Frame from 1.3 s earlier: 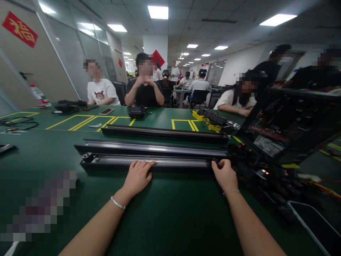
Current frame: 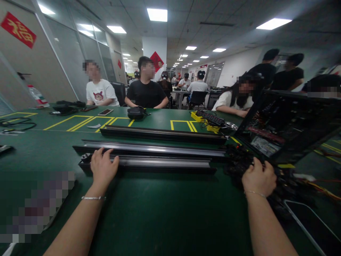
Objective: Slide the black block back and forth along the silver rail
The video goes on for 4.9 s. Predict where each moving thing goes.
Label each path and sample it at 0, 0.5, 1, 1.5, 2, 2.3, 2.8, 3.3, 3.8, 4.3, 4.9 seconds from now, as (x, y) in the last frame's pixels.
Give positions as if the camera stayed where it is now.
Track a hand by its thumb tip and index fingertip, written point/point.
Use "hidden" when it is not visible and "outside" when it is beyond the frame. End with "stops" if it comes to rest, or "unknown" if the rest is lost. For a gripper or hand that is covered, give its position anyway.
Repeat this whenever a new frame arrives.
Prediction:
black sliding block with metal top: (86, 159) (90, 159) (93, 158) (98, 159) (104, 158) (108, 159) (112, 159) (115, 159) (120, 159) (125, 159) (127, 159)
left hand: (116, 156)/(112, 150) (103, 160)/(93, 153) (100, 159)/(88, 152) (103, 158)/(95, 154) (109, 157)/(104, 155) (114, 157)/(107, 152) (117, 160)/(113, 153) (118, 161)/(114, 153) (122, 162)/(119, 153) (126, 163)/(124, 154) (127, 163)/(125, 154)
right hand: (251, 167)/(254, 158) (203, 165)/(200, 158) stops

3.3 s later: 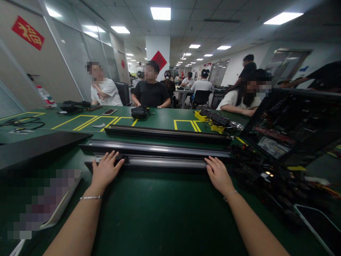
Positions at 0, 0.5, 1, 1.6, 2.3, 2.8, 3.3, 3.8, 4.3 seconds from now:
black sliding block with metal top: (120, 159) (124, 158) (129, 159) (132, 159) (138, 159) (141, 160) (145, 160) (147, 160) (154, 161)
left hand: (122, 160)/(118, 152) (126, 161)/(123, 153) (130, 162)/(128, 153) (131, 162)/(129, 154) (139, 164)/(136, 155) (141, 164)/(138, 155) (146, 167)/(141, 157) (148, 168)/(144, 158) (153, 172)/(152, 160)

